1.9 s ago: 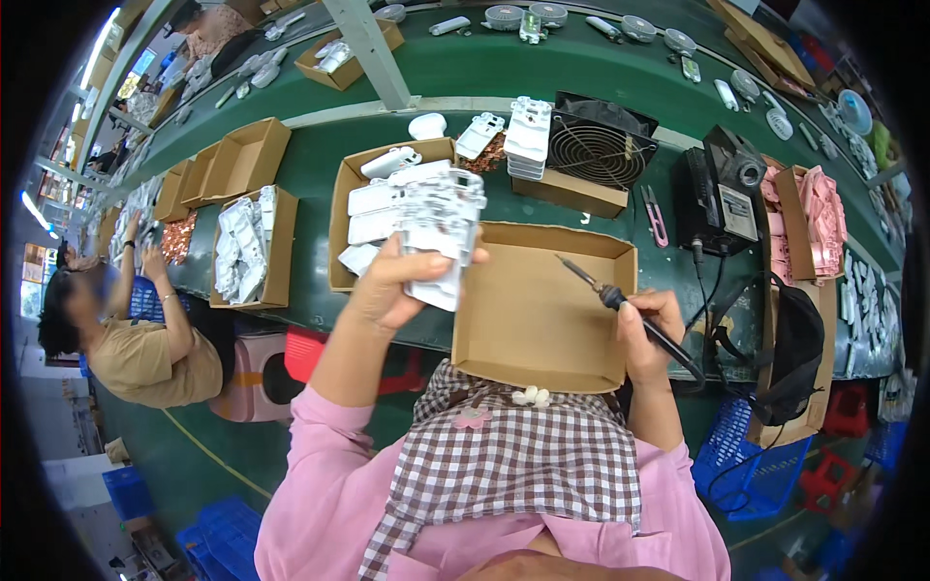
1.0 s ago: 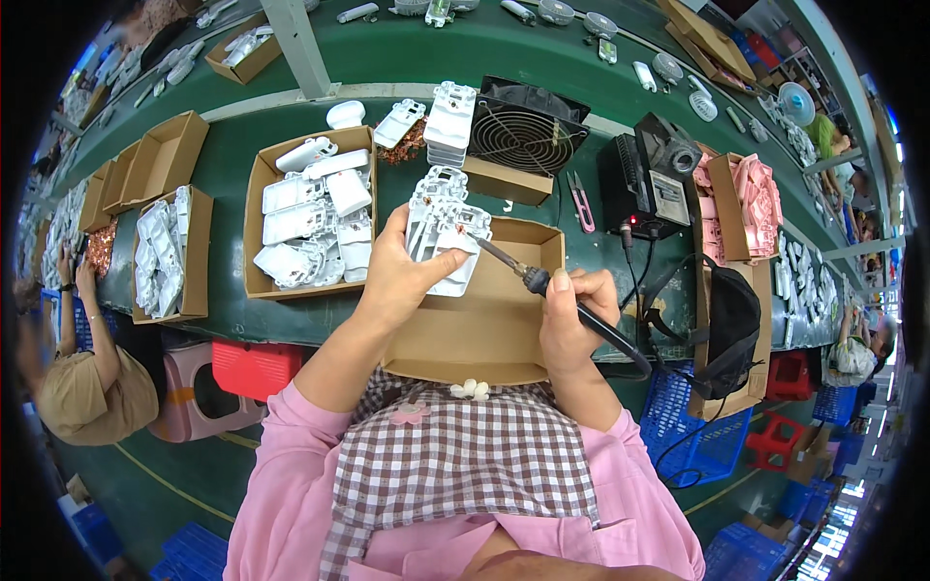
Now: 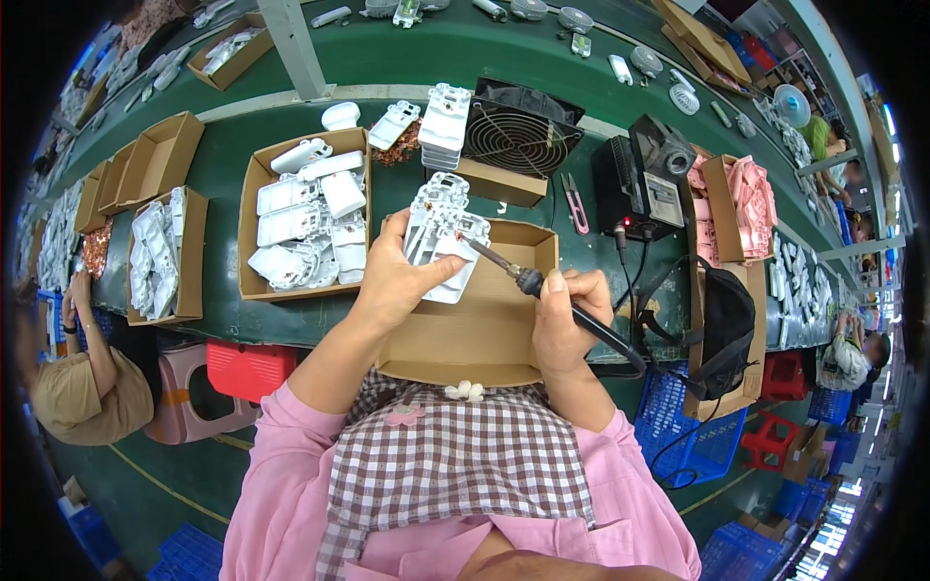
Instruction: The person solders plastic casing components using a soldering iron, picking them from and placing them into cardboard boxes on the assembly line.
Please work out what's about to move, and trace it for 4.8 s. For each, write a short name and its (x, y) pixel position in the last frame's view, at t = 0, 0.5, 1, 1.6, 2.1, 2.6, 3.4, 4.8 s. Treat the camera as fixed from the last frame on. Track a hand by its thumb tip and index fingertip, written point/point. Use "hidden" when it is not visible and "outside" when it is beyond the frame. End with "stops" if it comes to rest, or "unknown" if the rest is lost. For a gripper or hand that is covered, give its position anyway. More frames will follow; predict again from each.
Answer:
black soldering iron: (532, 282) (529, 278) (545, 295) (526, 286) (524, 284) (539, 291) (522, 287) (522, 285)
left hand: (460, 259)/(432, 213) (463, 261)/(435, 214) (451, 245)/(439, 216) (447, 244)/(439, 220) (449, 246)/(442, 224) (449, 247)/(447, 222) (450, 253)/(441, 216) (445, 245)/(438, 217)
right hand: (548, 280)/(562, 292) (545, 277)/(558, 290) (567, 293)/(575, 308) (542, 279)/(556, 294) (542, 279)/(554, 292) (557, 286)/(567, 303) (540, 282)/(553, 295) (539, 278)/(552, 293)

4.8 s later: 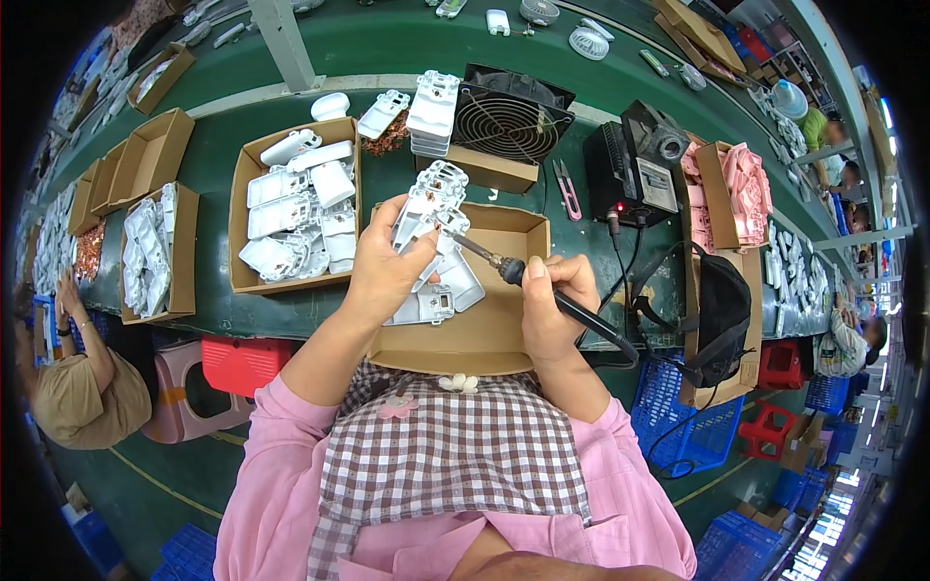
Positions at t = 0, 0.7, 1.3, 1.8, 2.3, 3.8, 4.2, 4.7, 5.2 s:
black soldering iron: (514, 272) (510, 271) (517, 271) (512, 269) (514, 270) (535, 271) (534, 268) (517, 266) (513, 266)
right hand: (531, 264)/(544, 280) (525, 265)/(539, 280) (533, 264)/(546, 278) (530, 261)/(542, 276) (531, 264)/(546, 277) (558, 266)/(568, 280) (560, 273)/(564, 276) (541, 263)/(548, 279) (535, 263)/(546, 277)

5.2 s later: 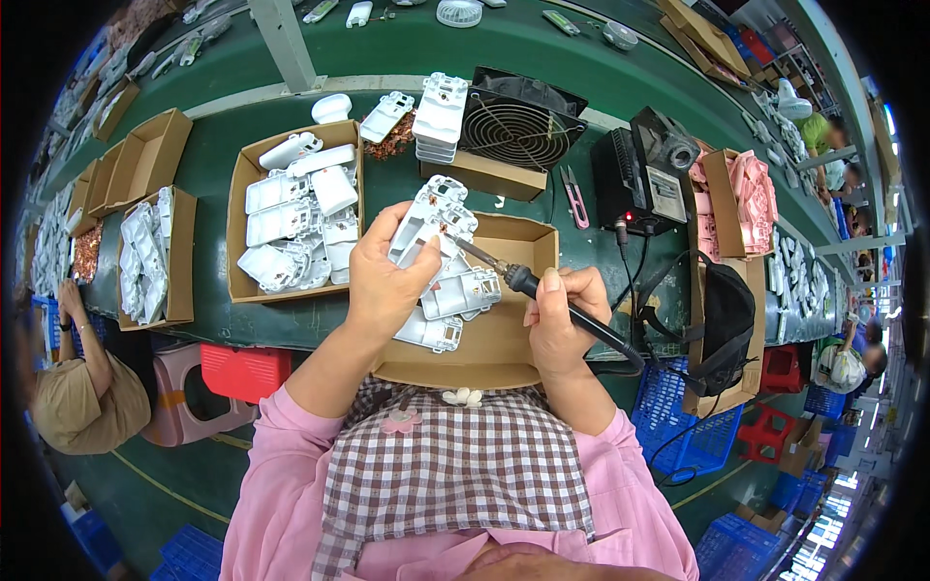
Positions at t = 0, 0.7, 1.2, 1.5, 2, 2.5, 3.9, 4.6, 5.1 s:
black soldering iron: (522, 279) (526, 279) (527, 278) (542, 281) (532, 277) (524, 277) (561, 281) (542, 277) (536, 277)
stack of white plastic casings: (430, 222) (434, 226) (435, 226) (437, 224) (437, 231) (439, 233) (453, 255) hidden hidden
left hand: (438, 241)/(430, 212) (442, 247)/(435, 217) (442, 250)/(437, 219) (443, 248)/(437, 215) (437, 231)/(447, 233) (439, 239)/(449, 236) (453, 265)/(449, 251) (273, 193)/(270, 172) (262, 199)/(263, 189)
right hand: (544, 276)/(555, 290) (552, 274)/(560, 287) (552, 274)/(559, 287) (573, 277)/(576, 289) (559, 275)/(561, 289) (549, 271)/(553, 288) (591, 278)/(588, 299) (571, 270)/(571, 287) (565, 268)/(566, 285)

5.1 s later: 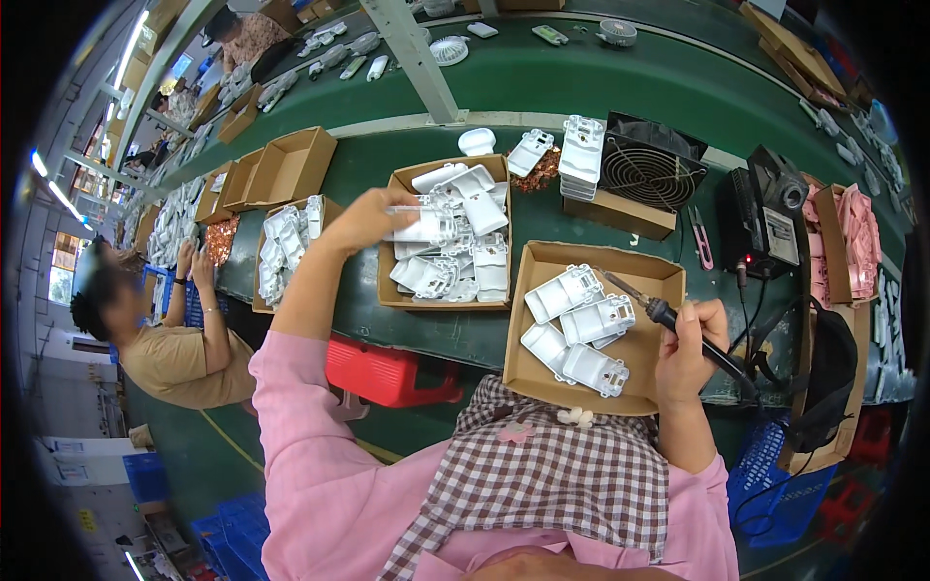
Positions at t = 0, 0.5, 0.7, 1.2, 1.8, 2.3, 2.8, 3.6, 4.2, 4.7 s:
black soldering iron: (663, 312) (658, 313) (659, 311) (660, 311) (660, 312) (670, 312) (692, 318) (662, 317) stops
stack of white plastic casings: (423, 225) (435, 242) (432, 252) (412, 287) (411, 296) (416, 251) (554, 260) (567, 257) stops
left hand: (414, 217)/(414, 208) (424, 259)/(434, 224) (421, 265)/(432, 229) (403, 304)/(436, 257) (401, 320)/(424, 268) (369, 233)/(463, 213) (569, 284)/(572, 240) (588, 281)/(551, 233) stops
right hand: (688, 305)/(688, 322) (683, 304)/(684, 320) (683, 301)/(684, 318) (682, 302)/(686, 322) (686, 301)/(687, 317) (695, 303)/(694, 319) (718, 326)/(712, 327) (686, 313)/(685, 325) stops

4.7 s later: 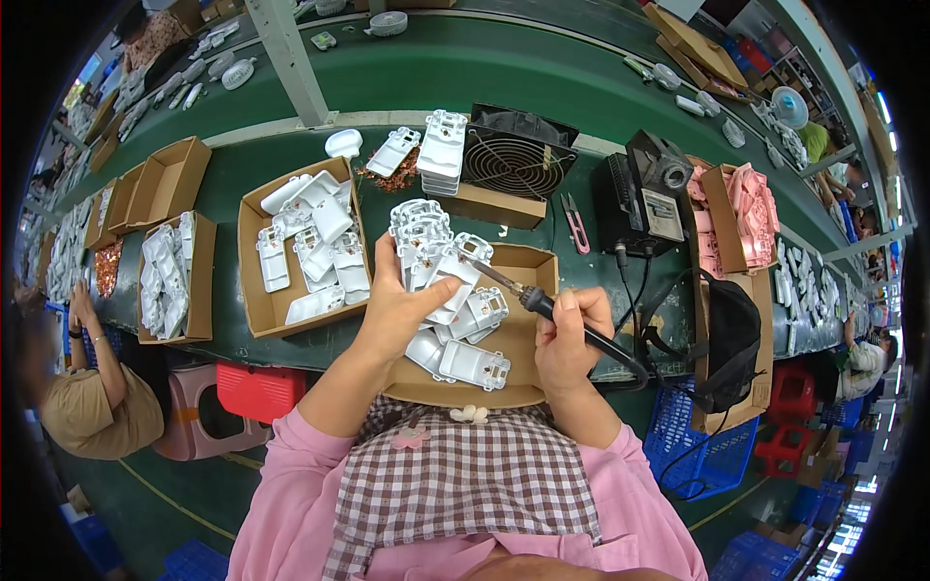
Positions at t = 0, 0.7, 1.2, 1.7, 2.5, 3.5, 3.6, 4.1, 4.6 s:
left hand: (456, 280)/(416, 234) (457, 283)/(417, 234) (420, 249)/(429, 236) (414, 244)/(427, 240) (416, 245)/(429, 239) (422, 247)/(437, 244) (423, 247)/(436, 245) (439, 262)/(439, 242) (445, 273)/(440, 243)
right hand: (564, 296)/(565, 307) (569, 297)/(568, 308) (575, 314)/(566, 315) (557, 305)/(550, 314) (548, 299)/(544, 313) (552, 299)/(548, 313) (551, 299)/(547, 312) (572, 310)/(564, 319) (556, 298)/(551, 309)

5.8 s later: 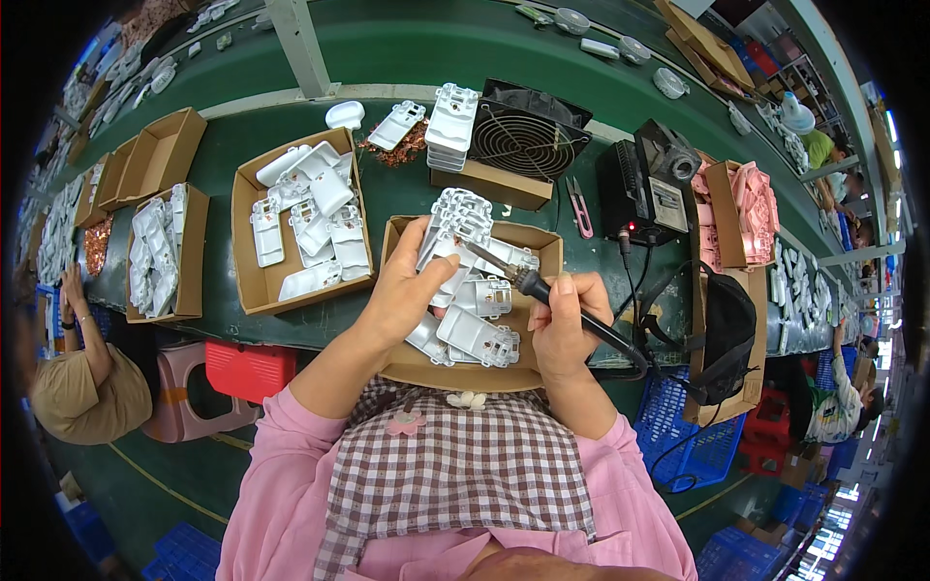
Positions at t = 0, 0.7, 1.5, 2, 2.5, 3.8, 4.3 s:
stack of white plastic casings: (455, 235) (446, 226) (439, 221) (440, 222) (446, 227) (448, 235) (448, 236)
right hand: (561, 281)/(557, 293) (578, 290)/(570, 298) (551, 282)/(549, 294) (557, 281)/(554, 296) stops

